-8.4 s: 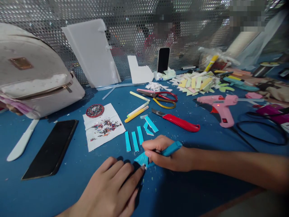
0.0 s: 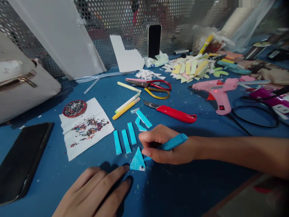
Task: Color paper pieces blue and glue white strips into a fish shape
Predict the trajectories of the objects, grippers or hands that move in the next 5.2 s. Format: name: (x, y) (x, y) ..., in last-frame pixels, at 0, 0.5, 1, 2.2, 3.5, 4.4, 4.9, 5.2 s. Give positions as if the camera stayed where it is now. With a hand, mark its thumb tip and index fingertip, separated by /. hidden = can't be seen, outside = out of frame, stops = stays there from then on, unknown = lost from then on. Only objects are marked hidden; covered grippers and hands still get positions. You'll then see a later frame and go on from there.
blue marker pen: (167, 146) (167, 146) (166, 147) (165, 161) (165, 161) (162, 157) (164, 157) (163, 153)
right hand: (144, 158)/(157, 151) (143, 158)/(157, 153) (142, 157)/(156, 152) (141, 178)/(151, 171) (140, 185)/(148, 175) (142, 176)/(153, 168) (140, 170)/(156, 165) (140, 168)/(157, 162)

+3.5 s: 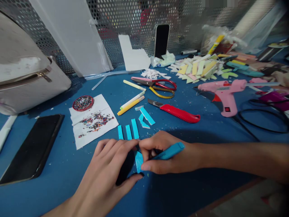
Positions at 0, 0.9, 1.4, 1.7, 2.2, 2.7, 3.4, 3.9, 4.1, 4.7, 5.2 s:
blue marker pen: (165, 155) (163, 151) (165, 151) (164, 147) (165, 146) (167, 145) (167, 152) (167, 152) (167, 151) (167, 148) (167, 146)
left hand: (138, 167)/(139, 143) (139, 169)/(139, 144) (139, 170)/(139, 144) (140, 169)/(140, 144) (140, 170)/(139, 144) (138, 167)/(138, 142) (141, 174)/(138, 145) (142, 173)/(138, 143) (141, 172)/(137, 142) stops
right hand: (141, 173)/(149, 167) (143, 166)/(154, 160) (142, 161)/(157, 158) (142, 158)/(158, 156) (141, 153)/(159, 155) (142, 150)/(159, 155) (145, 158)/(159, 158) (144, 156)/(159, 158) (144, 156)/(159, 158) (144, 153)/(160, 157) (144, 150)/(160, 157)

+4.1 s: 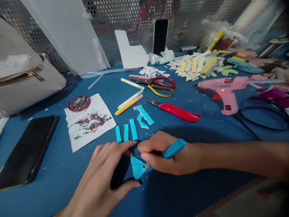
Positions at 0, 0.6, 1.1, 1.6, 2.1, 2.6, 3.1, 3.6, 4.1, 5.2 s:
blue marker pen: (167, 154) (167, 150) (166, 148) (167, 151) (167, 152) (169, 150) (168, 153) (168, 155) (168, 152) (164, 151)

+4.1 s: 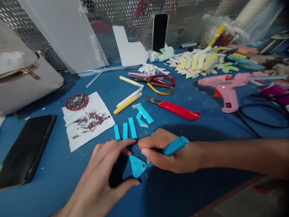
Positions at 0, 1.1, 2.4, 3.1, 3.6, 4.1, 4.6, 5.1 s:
blue marker pen: (168, 151) (164, 150) (167, 152) (161, 146) (160, 146) (162, 146) (167, 144) (173, 146)
left hand: (137, 173)/(133, 142) (137, 172)/(133, 142) (137, 172)/(133, 141) (138, 173)/(133, 141) (138, 174)/(133, 141) (139, 174)/(132, 140) (137, 174)/(133, 144) (134, 174)/(135, 148)
right hand: (143, 155)/(160, 158) (139, 156)/(153, 158) (143, 159)/(159, 159) (137, 152)/(154, 158) (137, 151)/(154, 157) (139, 150)/(154, 158) (141, 149)/(157, 158) (145, 150)/(165, 159)

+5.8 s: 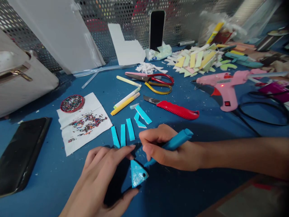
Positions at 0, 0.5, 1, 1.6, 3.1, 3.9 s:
blue marker pen: (168, 146) (166, 151) (166, 151) (165, 152) (163, 150) (160, 149)
right hand: (141, 155)/(157, 159) (141, 163)/(151, 158) (140, 164)/(156, 160) (139, 165)/(155, 161) (135, 163)/(152, 159) (136, 162)/(153, 159)

